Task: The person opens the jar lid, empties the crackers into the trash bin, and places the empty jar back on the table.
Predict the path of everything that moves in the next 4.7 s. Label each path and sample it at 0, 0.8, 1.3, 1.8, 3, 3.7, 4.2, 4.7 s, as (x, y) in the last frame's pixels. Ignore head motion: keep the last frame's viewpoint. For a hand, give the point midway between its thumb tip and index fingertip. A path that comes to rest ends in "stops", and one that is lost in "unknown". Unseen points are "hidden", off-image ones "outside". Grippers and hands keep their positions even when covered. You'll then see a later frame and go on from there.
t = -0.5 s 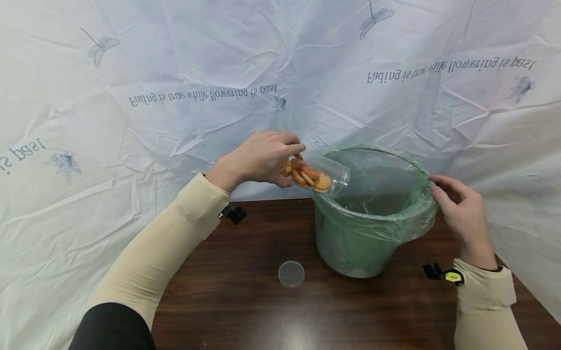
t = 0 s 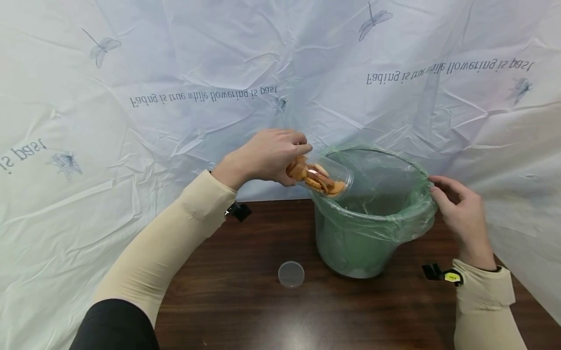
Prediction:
left hand: (302, 169) (309, 166) (313, 169) (313, 166) (314, 165) stops

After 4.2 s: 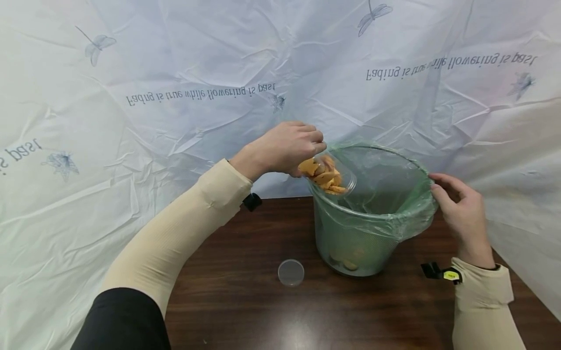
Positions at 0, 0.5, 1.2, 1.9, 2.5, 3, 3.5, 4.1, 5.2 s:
bunch of golden crackers: (324, 175) (327, 177) (332, 174) (331, 179) (332, 181) (330, 180) (330, 179) (331, 179) (339, 175)
left hand: (313, 162) (317, 162) (321, 160) (323, 162) (326, 159) (322, 161) (320, 162) (317, 163) (314, 165)

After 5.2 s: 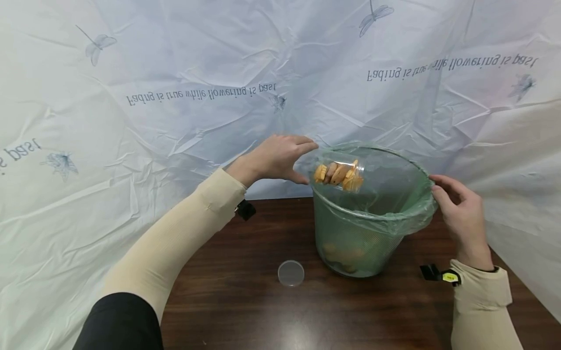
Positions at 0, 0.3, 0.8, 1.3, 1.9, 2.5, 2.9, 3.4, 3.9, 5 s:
clear plastic jar: (330, 169) (330, 168) (331, 168) (330, 164) (328, 162) (327, 161) (327, 161) (325, 157) (324, 153) (322, 154)
bunch of golden crackers: (339, 175) (340, 173) (340, 173) (341, 167) (332, 167) (332, 167) (330, 166) (329, 162) (327, 158) (325, 158)
left hand: (315, 165) (317, 166) (317, 166) (316, 165) (314, 164) (313, 163) (313, 162) (313, 157) (312, 152) (311, 152)

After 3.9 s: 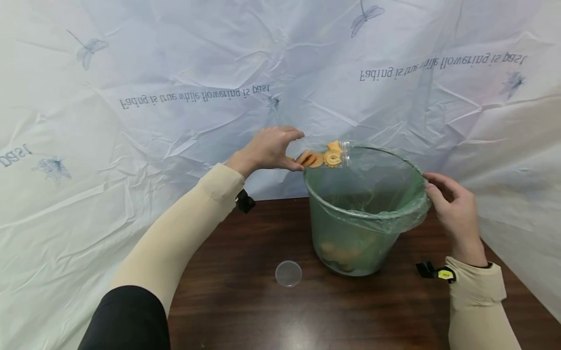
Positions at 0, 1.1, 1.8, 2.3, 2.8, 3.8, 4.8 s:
bunch of golden crackers: (321, 157) (319, 158) (318, 157) (319, 158) (319, 162) (321, 166) (319, 171)

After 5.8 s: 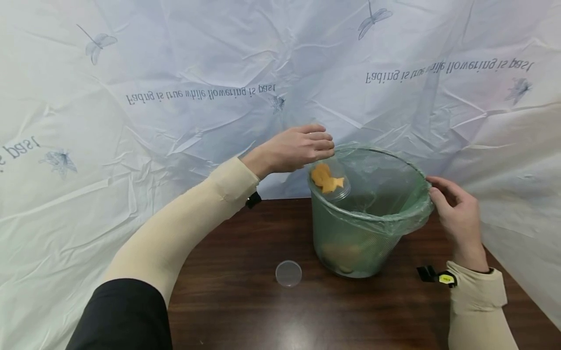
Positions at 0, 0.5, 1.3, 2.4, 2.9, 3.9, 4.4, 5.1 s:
bunch of golden crackers: (326, 179) (328, 186) (330, 185) (335, 180) (336, 180) (338, 172) (341, 165) (322, 163)
left hand: (325, 152) (335, 159) (337, 153) (330, 149) (315, 159) (311, 160) stops

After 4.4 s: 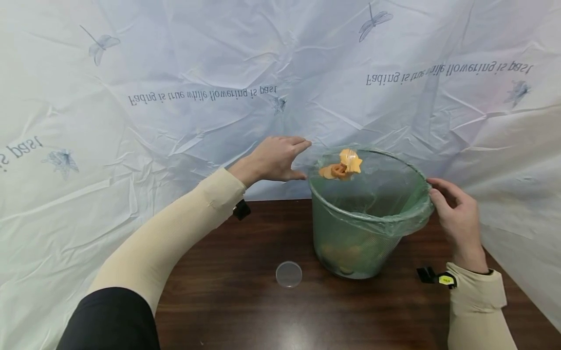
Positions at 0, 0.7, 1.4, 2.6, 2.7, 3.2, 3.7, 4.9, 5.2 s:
bunch of golden crackers: (342, 166) (323, 163) (312, 167) (311, 166) (310, 165) (310, 166) (311, 165) (315, 167) (316, 167)

